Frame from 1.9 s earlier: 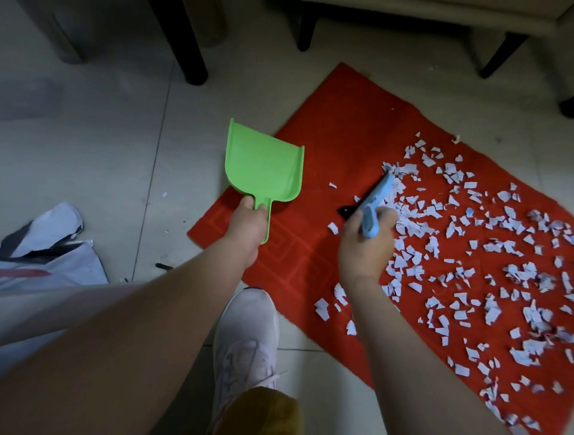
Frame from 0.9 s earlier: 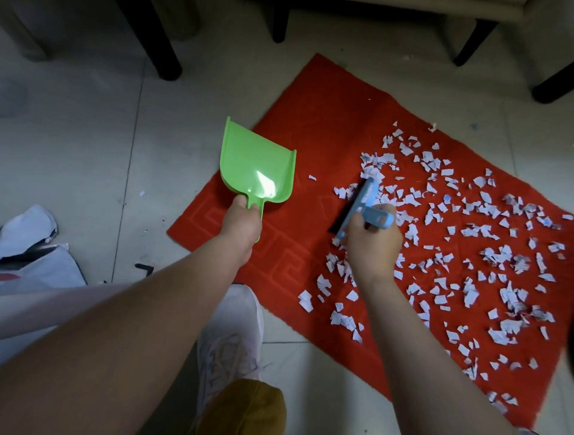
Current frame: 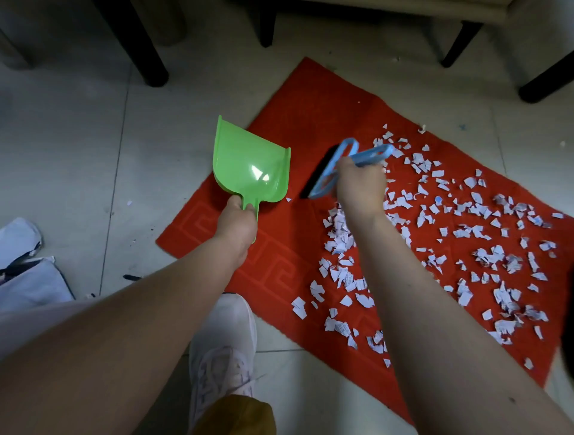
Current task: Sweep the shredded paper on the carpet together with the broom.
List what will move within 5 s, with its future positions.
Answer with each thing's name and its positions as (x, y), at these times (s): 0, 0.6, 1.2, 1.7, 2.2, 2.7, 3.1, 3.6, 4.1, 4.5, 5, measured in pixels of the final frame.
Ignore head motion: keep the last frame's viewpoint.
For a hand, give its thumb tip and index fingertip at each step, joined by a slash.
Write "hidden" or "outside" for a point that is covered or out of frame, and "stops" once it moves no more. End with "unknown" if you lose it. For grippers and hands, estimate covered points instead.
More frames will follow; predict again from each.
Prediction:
green plastic dustpan: (251, 167) (250, 169) (238, 170) (246, 171) (258, 177) (259, 178) (265, 180) (272, 194) (274, 201) (280, 202) (286, 203)
small blue hand broom: (333, 169) (310, 194) (303, 191) (316, 187) (336, 192) (362, 183) (360, 190) (332, 269) (327, 297) (332, 299) (352, 289)
white shredded paper scraps: (425, 233) (428, 237) (425, 239) (424, 240) (425, 241) (426, 242) (425, 242) (429, 246) (424, 250) (427, 247) (431, 245)
left hand: (249, 203)/(253, 198) (249, 207)/(251, 200) (239, 208)/(243, 203) (245, 209)/(248, 203) (255, 213)/(257, 209) (255, 214)/(259, 209) (260, 216)/(265, 211) (265, 231)/(269, 226) (268, 244)/(273, 239) (272, 243)/(278, 240) (279, 244)/(284, 239)
right hand: (342, 162)/(338, 166) (318, 194)/(311, 205) (305, 195)/(305, 197) (311, 196)/(314, 201) (331, 202)/(334, 206) (349, 200)/(351, 204) (353, 202)/(354, 206) (345, 253)/(339, 277) (335, 288)/(345, 308) (338, 291)/(345, 303) (360, 282)/(362, 286)

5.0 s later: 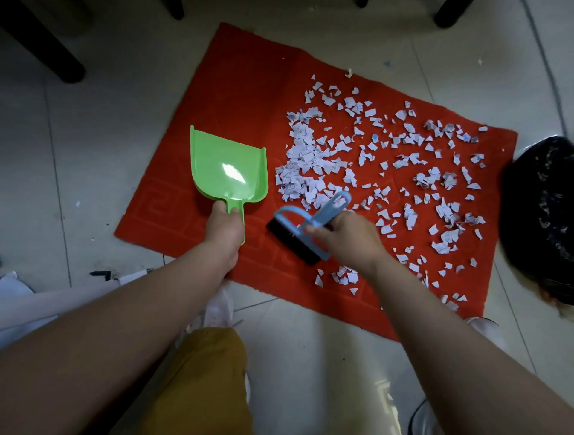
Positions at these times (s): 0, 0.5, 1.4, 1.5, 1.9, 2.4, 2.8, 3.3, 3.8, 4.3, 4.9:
small blue hand broom: (303, 232) (309, 212) (312, 187) (302, 195) (315, 191) (314, 207) (319, 206) (326, 235) (339, 250) (345, 246) (343, 274)
right hand: (306, 223)/(313, 228) (312, 204)/(321, 212) (319, 178)/(331, 197) (307, 187)/(317, 203) (323, 184)/(331, 203) (318, 202)/(333, 222) (322, 201)/(338, 218) (333, 227)/(339, 233) (346, 242)/(358, 241) (350, 240)/(356, 234) (347, 267)/(350, 263)

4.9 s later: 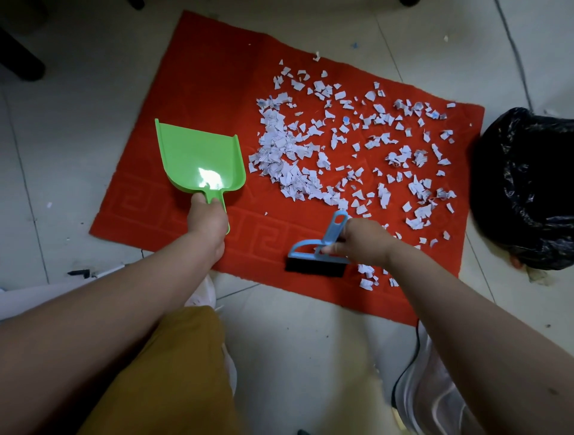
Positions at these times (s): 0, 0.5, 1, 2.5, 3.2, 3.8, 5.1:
green plastic dustpan: (203, 161) (207, 159) (206, 160) (199, 158) (209, 155) (233, 168) (271, 179)
small blue hand broom: (319, 255) (323, 229) (314, 202) (271, 191) (337, 213) (384, 284) (367, 268)
white shredded paper scraps: (332, 153) (333, 153) (332, 152) (324, 150) (336, 155) (378, 171) (351, 160)
left hand: (210, 200)/(215, 195) (215, 199)/(218, 193) (214, 199)/(218, 193) (208, 197)/(212, 193) (212, 202)/(216, 189) (226, 230)/(228, 207) (272, 221)/(274, 212)
right hand: (322, 247)/(326, 244) (326, 225)/(329, 220) (321, 198)/(325, 192) (274, 184)/(289, 188) (340, 195)/(344, 213) (378, 275)/(391, 281) (367, 259)/(378, 259)

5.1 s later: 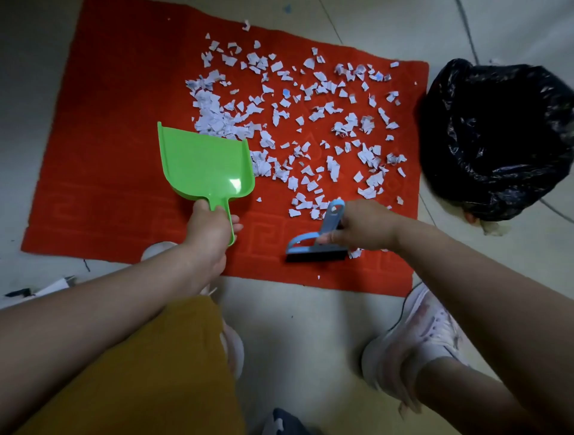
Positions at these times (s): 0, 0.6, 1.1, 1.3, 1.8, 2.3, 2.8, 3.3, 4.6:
green plastic dustpan: (207, 167) (221, 164) (222, 164) (227, 160) (242, 154) (242, 155) (237, 155) (214, 150) (148, 137)
small blue hand broom: (318, 245) (317, 236) (324, 192) (359, 193) (425, 230) (405, 214) (364, 180) (328, 153) (274, 105)
white shredded paper scraps: (287, 136) (289, 138) (289, 138) (290, 135) (296, 133) (294, 130) (289, 128) (286, 127) (264, 114)
left hand: (214, 210)/(218, 201) (230, 206)/(236, 199) (231, 205)/(236, 196) (234, 202)/(240, 195) (246, 197)/(252, 192) (246, 196)/(253, 192) (240, 196)/(246, 191) (222, 191)/(228, 187) (171, 177)/(177, 172)
right hand: (315, 237)/(329, 235) (317, 231)/(333, 230) (328, 187)/(335, 189) (366, 184)/(363, 206) (429, 230)/(418, 249) (417, 209)/(403, 232) (377, 176)/(362, 199) (336, 150)/(325, 167) (269, 112)/(268, 127)

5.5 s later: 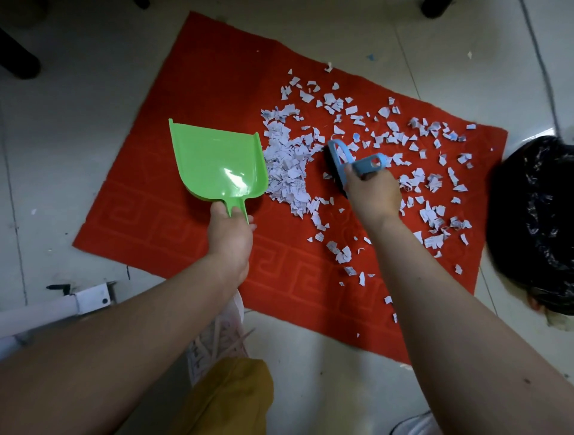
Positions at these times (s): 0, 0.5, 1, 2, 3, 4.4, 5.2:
green plastic dustpan: (220, 164) (258, 169) (296, 187) (280, 183) (247, 172) (230, 163) (307, 192)
small blue hand broom: (344, 165) (369, 195) (415, 330) (377, 247) (338, 206) (396, 196) (429, 323)
white shredded paper scraps: (330, 154) (349, 151) (365, 169) (359, 170) (339, 155) (332, 151) (364, 163)
left hand: (232, 207)/(238, 201) (262, 214)/(269, 210) (292, 231)/(298, 225) (279, 228)/(286, 224) (254, 217)/(261, 213) (240, 208)/(247, 204) (300, 237)/(308, 232)
right hand: (350, 156)/(350, 174) (375, 189)/(374, 191) (423, 333)/(427, 320) (385, 251)/(381, 242) (336, 200)/(355, 193) (417, 176)/(401, 201) (437, 320)/(415, 328)

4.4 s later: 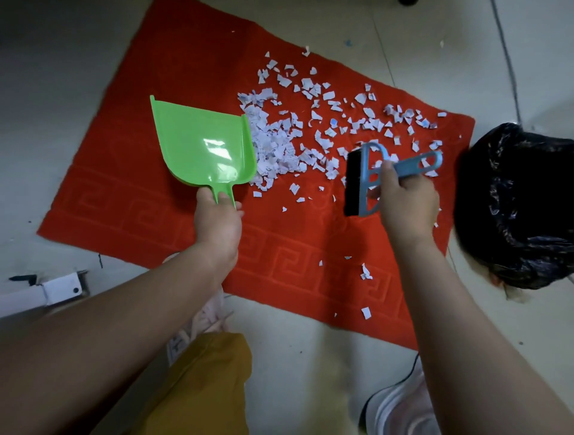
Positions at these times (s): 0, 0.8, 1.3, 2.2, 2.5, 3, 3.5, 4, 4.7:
green plastic dustpan: (205, 146) (285, 175) (281, 174) (238, 154) (241, 154) (234, 153) (224, 147) (254, 161) (270, 172)
small blue hand broom: (370, 179) (401, 300) (391, 287) (370, 195) (382, 256) (342, 201) (328, 180) (387, 276) (361, 271)
white shredded paper scraps: (309, 135) (340, 147) (339, 147) (331, 140) (330, 140) (331, 139) (325, 135) (330, 140) (335, 146)
left hand: (217, 193)/(224, 188) (278, 220)/(286, 216) (274, 219)/(282, 214) (241, 200)/(248, 198) (244, 201)/(251, 197) (239, 199)/(246, 197) (231, 193)/(237, 187) (253, 207)/(260, 205) (266, 216)/(274, 211)
right hand: (390, 159)/(375, 185) (408, 296)/(388, 305) (401, 288)/(384, 292) (382, 200)/(362, 210) (400, 261)/(380, 266) (354, 206)/(339, 214) (339, 180)/(322, 188) (409, 277)/(387, 290) (370, 282)/(364, 280)

